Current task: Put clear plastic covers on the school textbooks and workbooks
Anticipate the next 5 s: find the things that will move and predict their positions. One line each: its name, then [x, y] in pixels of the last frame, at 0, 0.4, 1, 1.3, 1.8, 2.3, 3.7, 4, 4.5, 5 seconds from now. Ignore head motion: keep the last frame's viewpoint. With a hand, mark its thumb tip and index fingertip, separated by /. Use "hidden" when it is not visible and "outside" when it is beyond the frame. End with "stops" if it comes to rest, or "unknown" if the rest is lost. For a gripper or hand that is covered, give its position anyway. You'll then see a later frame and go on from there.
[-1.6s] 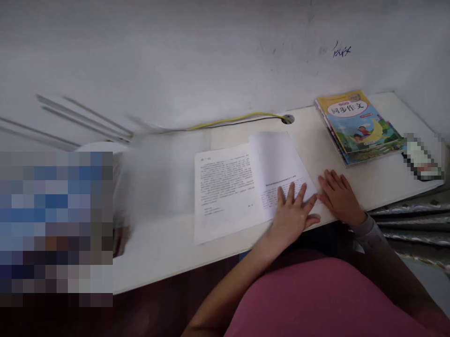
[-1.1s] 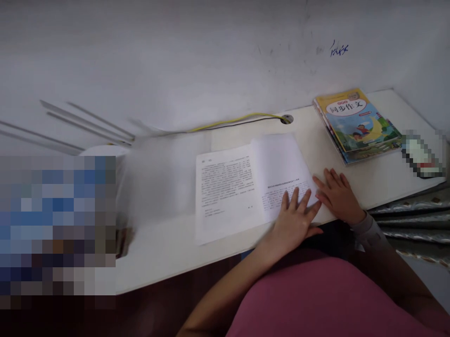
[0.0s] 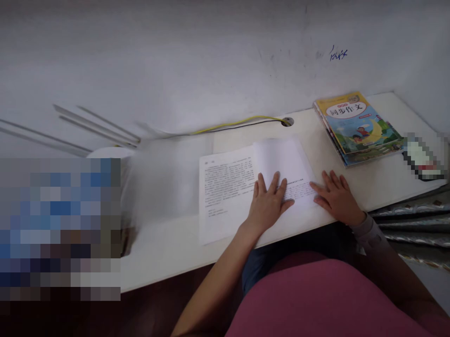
green illustrated ethics textbook: [259, 190] [260, 190] [262, 186] [263, 182] [260, 185] [264, 181] [271, 181] [270, 180] [273, 180] [274, 180]
clear plastic book cover: [263, 192] [263, 192] [265, 188] [263, 185] [260, 187] [266, 181] [269, 183] [271, 182] [274, 182] [274, 182]
left hand: [292, 201]/[285, 181] [294, 201]/[287, 180] [300, 198]/[293, 176] [260, 199]/[245, 179] [221, 209]/[199, 190] [225, 209]/[208, 191] [239, 198]/[222, 180] stops
right hand: [316, 199]/[311, 184] [316, 199]/[310, 185] [316, 200]/[311, 184] [319, 199]/[314, 186] [276, 211]/[273, 190] [280, 208]/[279, 188] [287, 207]/[284, 188] [287, 208]/[285, 189] [291, 205]/[288, 188] [294, 204]/[290, 187]

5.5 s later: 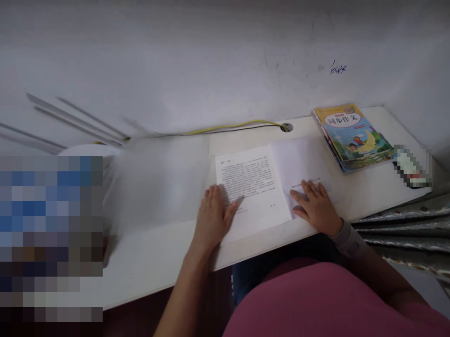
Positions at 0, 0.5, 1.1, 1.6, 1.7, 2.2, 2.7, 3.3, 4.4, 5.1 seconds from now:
green illustrated ethics textbook: [276, 185] [278, 184] [276, 187] [279, 186] [280, 186] [273, 183] [303, 180] [299, 180] [285, 179] [284, 182]
clear plastic book cover: [277, 187] [278, 186] [275, 188] [278, 188] [279, 188] [257, 202] [257, 202] [257, 202] [203, 211] [201, 212]
left hand: [236, 206]/[219, 186] [235, 205]/[219, 187] [224, 203]/[218, 192] [212, 201]/[215, 200] [219, 203]/[221, 204] [263, 189]/[268, 188] [289, 206]/[274, 183] [292, 210]/[279, 189] [247, 217]/[233, 197] [239, 223]/[229, 200]
right hand: [295, 209]/[292, 192] [297, 209]/[294, 191] [279, 215]/[274, 196] [278, 216]/[275, 195] [278, 215]/[276, 195] [306, 190]/[280, 174] [331, 185]/[321, 174] [328, 184]/[330, 168] [253, 210]/[246, 199] [255, 231]/[245, 209]

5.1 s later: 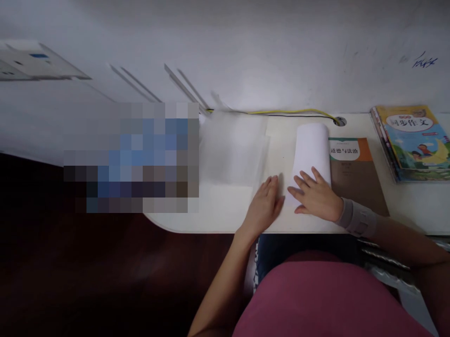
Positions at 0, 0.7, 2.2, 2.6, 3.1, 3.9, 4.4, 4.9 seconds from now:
clear plastic book cover: [283, 175] [279, 176] [270, 180] [264, 173] [260, 170] [258, 173] [256, 176] [268, 180]
left hand: [283, 198]/[278, 177] [279, 198]/[275, 182] [283, 198]/[284, 182] [282, 200]/[289, 186] [281, 200]/[289, 183] [286, 198]/[286, 182] [283, 198]/[285, 181] [321, 215]/[312, 186]
right hand: [294, 210]/[289, 188] [297, 207]/[291, 187] [291, 202]/[284, 194] [292, 146]/[296, 137] [292, 145]/[298, 141] [295, 145]/[300, 140] [295, 142]/[291, 138] [290, 138]/[288, 138]

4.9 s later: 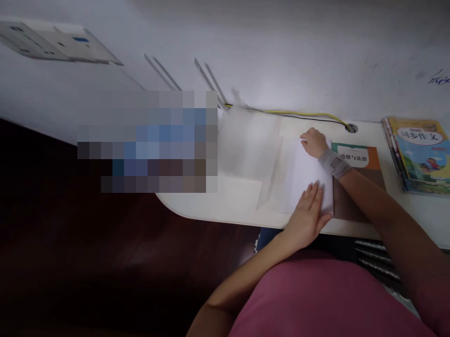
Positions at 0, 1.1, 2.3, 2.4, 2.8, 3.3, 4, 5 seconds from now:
clear plastic book cover: [287, 174] [296, 176] [295, 175] [295, 175] [294, 175] [288, 176] [278, 177] [279, 177]
left hand: [328, 216]/[322, 186] [326, 220]/[320, 191] [331, 216]/[330, 197] [330, 215]/[330, 196] [304, 198]/[299, 176] [286, 201]/[268, 183] [286, 209]/[269, 188] [280, 211]/[270, 190]
right hand: [302, 139]/[300, 139] [309, 169]/[310, 150] [305, 169]/[311, 148] [305, 169]/[312, 149] [306, 172]/[309, 152] [272, 204]/[264, 179] [266, 157]/[266, 141] [266, 164]/[266, 147]

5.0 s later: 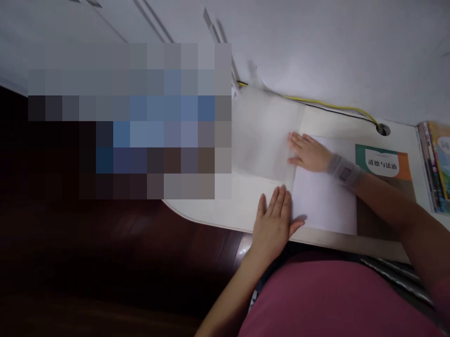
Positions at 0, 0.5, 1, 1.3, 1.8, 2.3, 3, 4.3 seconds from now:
green illustrated ethics textbook: [355, 188] [368, 197] hidden outside outside [445, 214] [411, 205] [431, 211]
clear plastic book cover: [301, 180] [314, 187] hidden outside outside [446, 216] [412, 205] [432, 212]
left hand: [303, 220]/[290, 194] [286, 202]/[284, 181] [381, 204]/[370, 166] [410, 212]/[404, 179] [412, 205]/[400, 173] [411, 169]/[400, 148] [393, 213]/[390, 186] [361, 186]/[360, 170]
right hand: [287, 162]/[286, 141] [298, 156]/[286, 150] [431, 160]/[399, 157] [446, 186]/[431, 181] [438, 196]/[440, 176] [430, 196]/[419, 180] [398, 193]/[392, 178] [408, 217]/[401, 202]

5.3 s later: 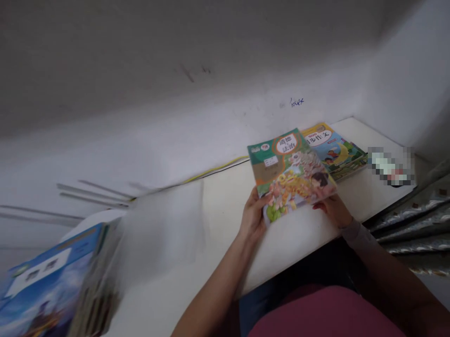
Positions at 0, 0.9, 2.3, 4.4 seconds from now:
green illustrated ethics textbook: [290, 174] [326, 145] [303, 161] [303, 161]
clear plastic book cover: [290, 174] [326, 145] [303, 161] [303, 161]
clear plastic book cover: [162, 234] [162, 234] [108, 225] [213, 241]
left hand: [276, 197]/[270, 184] [318, 150]/[313, 142] [103, 247]/[123, 227] unknown
right hand: [316, 192]/[305, 195] [303, 207]/[297, 208] [256, 233]/[258, 204] [261, 264]/[252, 231]

